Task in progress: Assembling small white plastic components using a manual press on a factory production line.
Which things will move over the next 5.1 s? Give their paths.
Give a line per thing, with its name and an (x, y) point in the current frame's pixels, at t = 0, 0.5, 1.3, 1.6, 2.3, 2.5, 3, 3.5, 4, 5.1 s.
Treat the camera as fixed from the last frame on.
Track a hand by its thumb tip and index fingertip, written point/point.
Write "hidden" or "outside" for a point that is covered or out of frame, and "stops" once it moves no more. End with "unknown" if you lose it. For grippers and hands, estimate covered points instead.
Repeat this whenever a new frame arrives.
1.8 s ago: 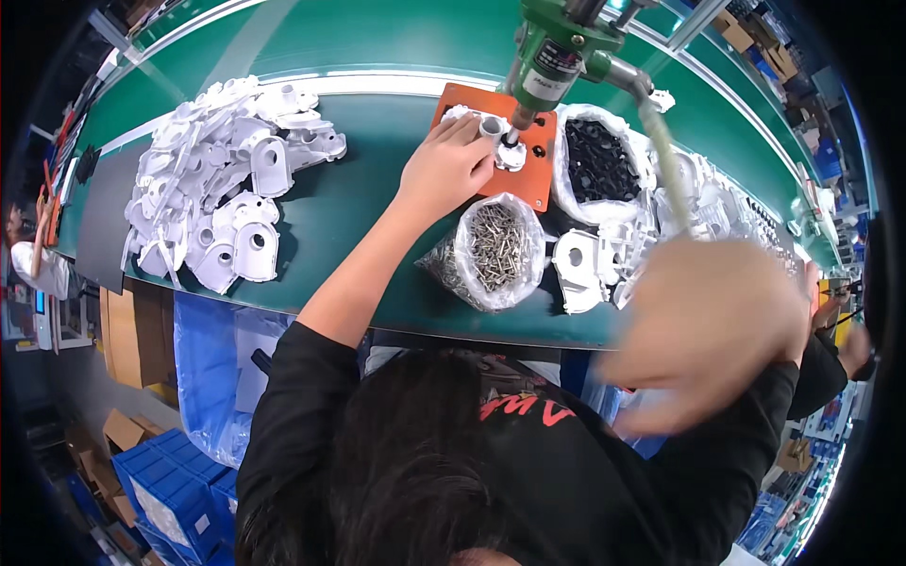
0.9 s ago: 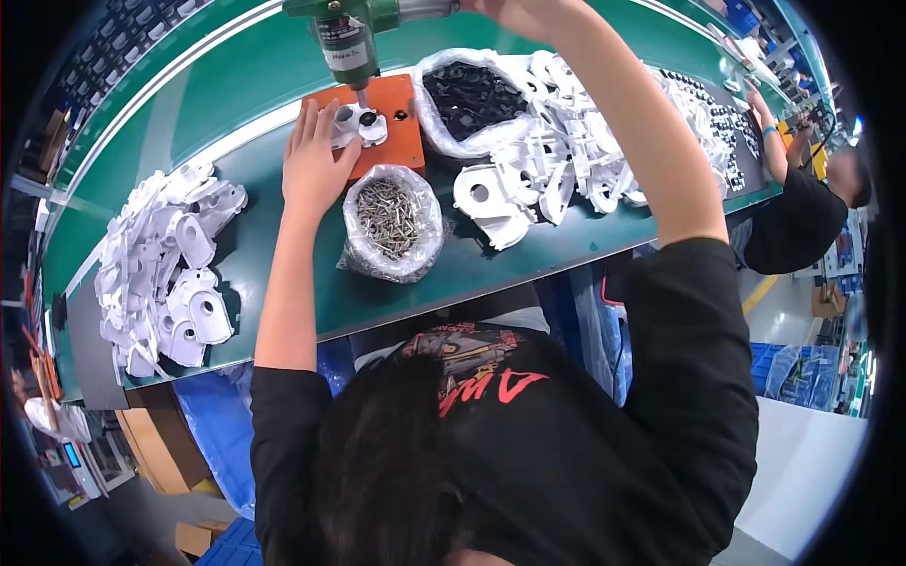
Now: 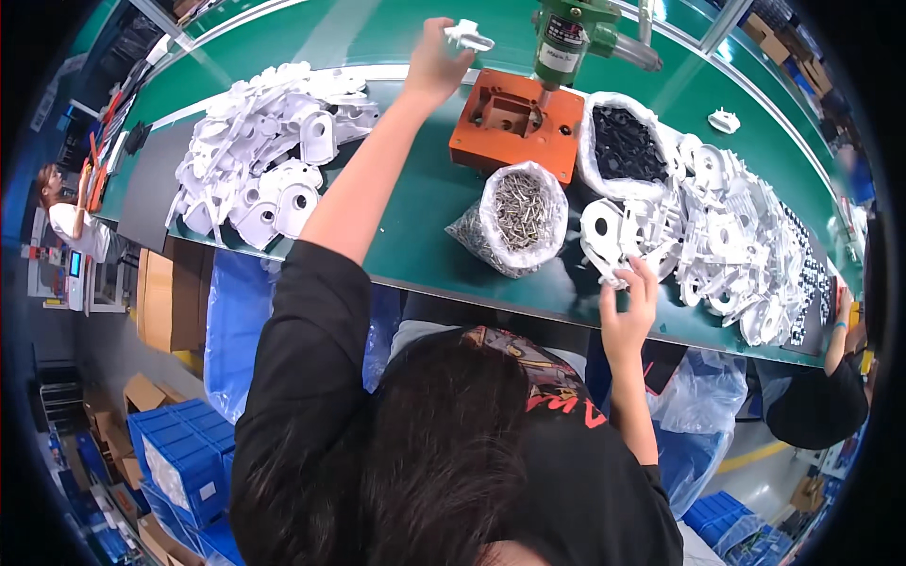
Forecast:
white plastic assembly with black insert: (466, 38) (643, 95) stops
white plastic cover with tube socket: hidden (317, 125) (479, 167) (524, 175) (559, 211) (536, 158) (525, 109) (525, 112) stops
ribbed white plastic base: (609, 255) (633, 260) (568, 257) (572, 240) (575, 233) (546, 177) (533, 121) (534, 127) stops
small black plastic insert: hidden hidden hidden hidden hidden hidden hidden hidden (600, 112) (537, 118)
left hand: (463, 51)/(439, 20) (339, 131)/(293, 115) (456, 142)/(482, 130) (516, 196)/(500, 147) (554, 253)/(545, 195) (520, 199)/(503, 173) (505, 125)/(509, 116) (516, 133)/(510, 124) stops
right hand: (612, 282)/(622, 271) (651, 274)/(641, 256) (570, 274)/(560, 249) (572, 260)/(560, 258) (569, 252)/(559, 256) (584, 236)/(580, 246) (613, 156)/(617, 152) (615, 162)/(619, 154) (601, 111)/(604, 108) (547, 139)/(546, 125)

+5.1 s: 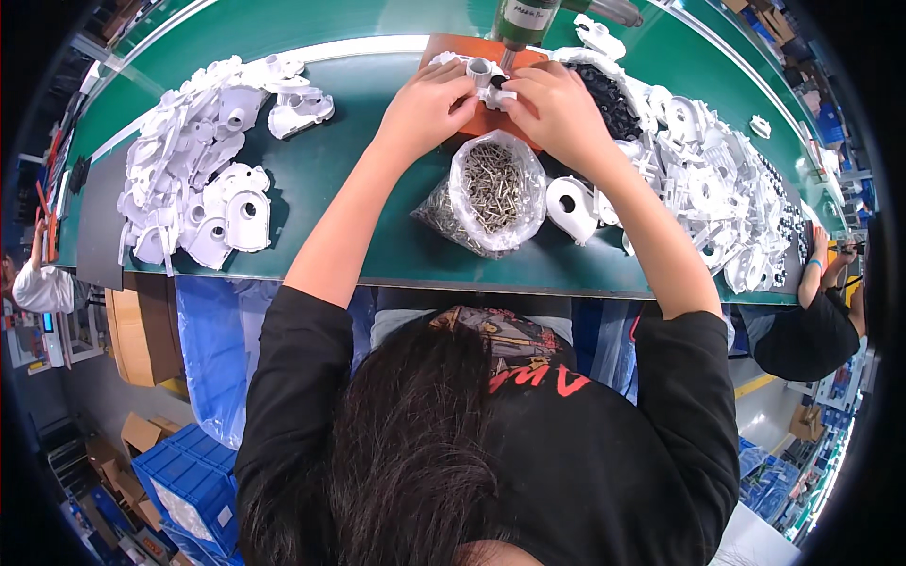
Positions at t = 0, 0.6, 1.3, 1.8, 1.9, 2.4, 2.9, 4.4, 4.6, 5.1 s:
small metal pin: hidden hidden (471, 179) (513, 107) (520, 81) (505, 74) (505, 76) (503, 75) hidden hidden
left hand: (471, 99)/(464, 93) (469, 98)/(462, 92) (468, 97)/(463, 91) (469, 95)/(463, 88) (471, 98)/(465, 91) (470, 97)/(464, 93) (471, 99)/(464, 94) (471, 95)/(471, 85) (478, 97)/(473, 90) (443, 96)/(433, 94)
right hand: (511, 103)/(509, 89) (496, 193)/(497, 183) (481, 184)/(479, 174) (519, 108)/(525, 108) (528, 75)/(532, 81) (509, 72)/(512, 77) (501, 77)/(507, 76) unknown

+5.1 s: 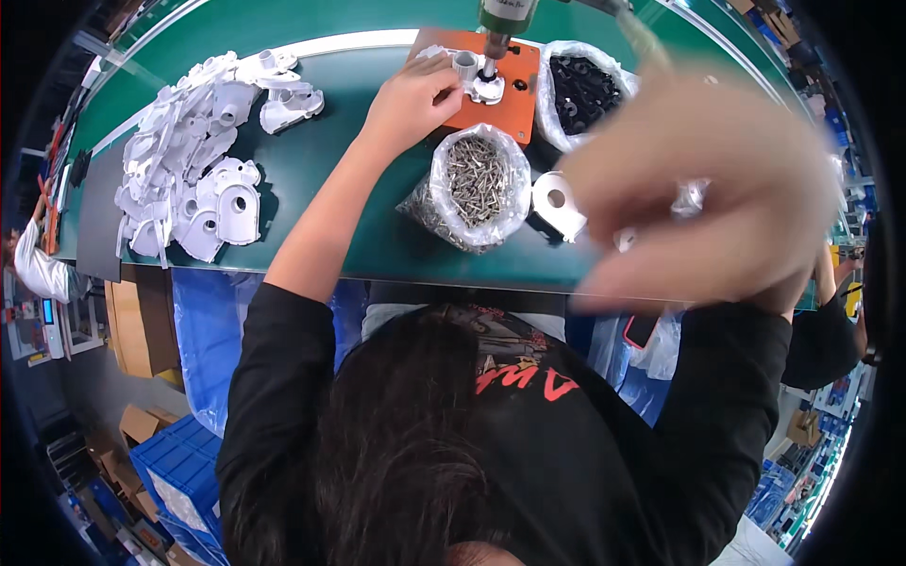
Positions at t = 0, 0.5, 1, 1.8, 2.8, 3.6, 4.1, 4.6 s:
metal press lever: (648, 50) (646, 0) outside outside outside outside hidden hidden
white plastic cover with tube socket: (466, 75) (486, 82) (483, 70) (400, 35) (606, 26) stops
ribbed white plastic base: (484, 92) (502, 101) (489, 91) hidden (607, 28) stops
white plastic cover with tube socket: hidden hidden (300, 52) (300, 52) (300, 50) (349, 35) (481, 227) (487, 237)
ribbed white plastic base: hidden hidden (650, 240) (672, 256) (587, 246) (551, 264) (510, 224) (517, 234)
small black plastic insert: (487, 76) (508, 86) (511, 70) hidden hidden hidden hidden hidden
left hand: (454, 92)/(444, 89) (476, 91)/(473, 75) (490, 66)/(480, 41) (424, 26)/(393, 12) (309, 54)/(290, 51) (331, 35)/(319, 27) (484, 148)/(496, 164) (520, 181)/(521, 185)
right hand: (597, 282)/(622, 217) outside/(695, 3) (611, 280)/(621, 249) (676, 266)/(681, 266) (608, 252)/(601, 232) (577, 264)/(572, 266) (538, 221)/(527, 200) (542, 224)/(529, 223)

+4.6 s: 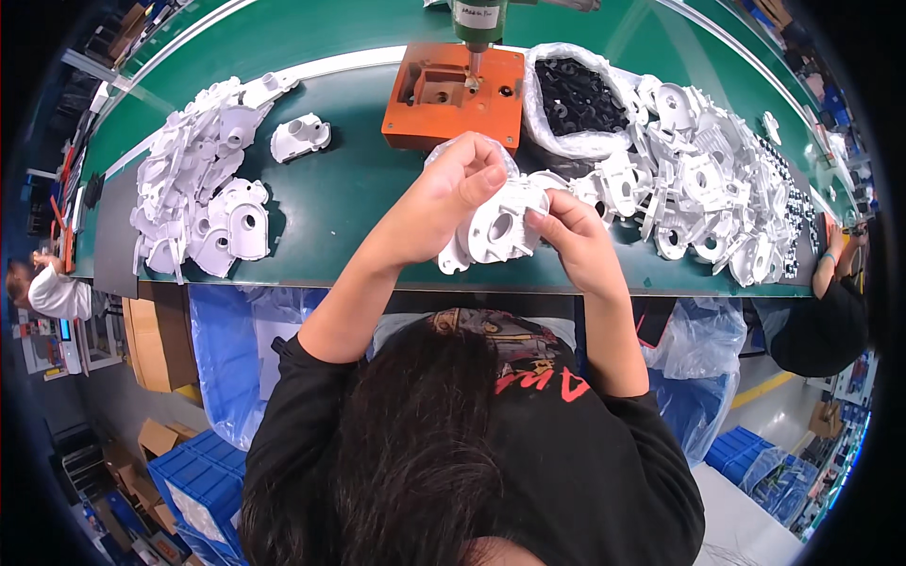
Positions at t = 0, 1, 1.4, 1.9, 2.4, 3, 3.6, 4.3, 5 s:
white plastic cover with tube socket: (476, 226) (487, 201) (476, 143) (440, 86) (461, 73) (457, 74) (455, 82) stops
ribbed white plastic base: (505, 222) (527, 197) (514, 164) (456, 92) (477, 83) (472, 85) (471, 97) stops
small black plastic insert: hidden hidden hidden hidden hidden (586, 61) (480, 82) (476, 84) (473, 84)
left hand: (497, 167)/(499, 175) (421, 113)/(482, 127) (485, 174)/(472, 138) (428, 112)/(426, 101) (453, 97)/(450, 91) (444, 99)/(444, 88) (452, 104)/(445, 100) (452, 102)/(444, 100) unknown
right hand: (528, 210)/(515, 213) (553, 196)/(544, 169) (537, 189)/(533, 170) (594, 97)/(594, 88) (581, 70)/(590, 67) (585, 56)/(589, 57) (486, 78)/(490, 80) (480, 80)/(499, 79) (496, 179)/(499, 172)

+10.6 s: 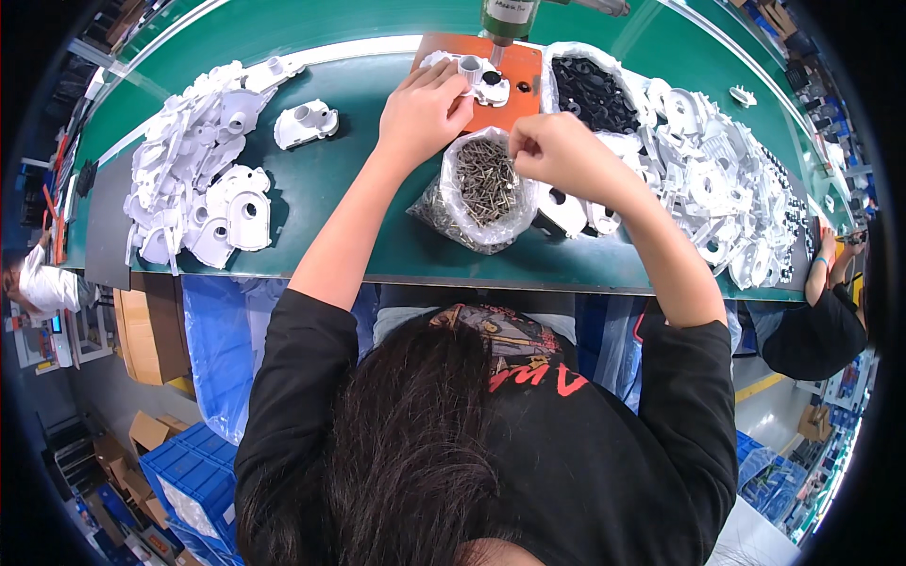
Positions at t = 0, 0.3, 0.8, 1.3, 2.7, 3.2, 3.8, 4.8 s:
metal press lever: hidden hidden hidden hidden outside (641, 75) hidden outside
white plastic cover with tube socket: (471, 76) (471, 76) (471, 76) (471, 76) (471, 76) (471, 76) (479, 76) outside
ribbed white plastic base: (490, 93) (490, 93) (490, 93) (490, 93) (490, 93) (490, 93) (493, 90) outside
small metal pin: (511, 160) (525, 99) (502, 73) (498, 71) (496, 69) hidden hidden hidden
left hand: (465, 95)/(458, 90) (466, 94)/(458, 90) (467, 93)/(458, 88) (467, 94)/(459, 89) (468, 97)/(467, 86) (466, 96)/(462, 89) (471, 82)/(459, 52) (328, 112)/(325, 90)
right hand: (524, 157)/(522, 152) (534, 102)/(528, 100) (503, 70)/(498, 62) (500, 70)/(503, 66) unknown

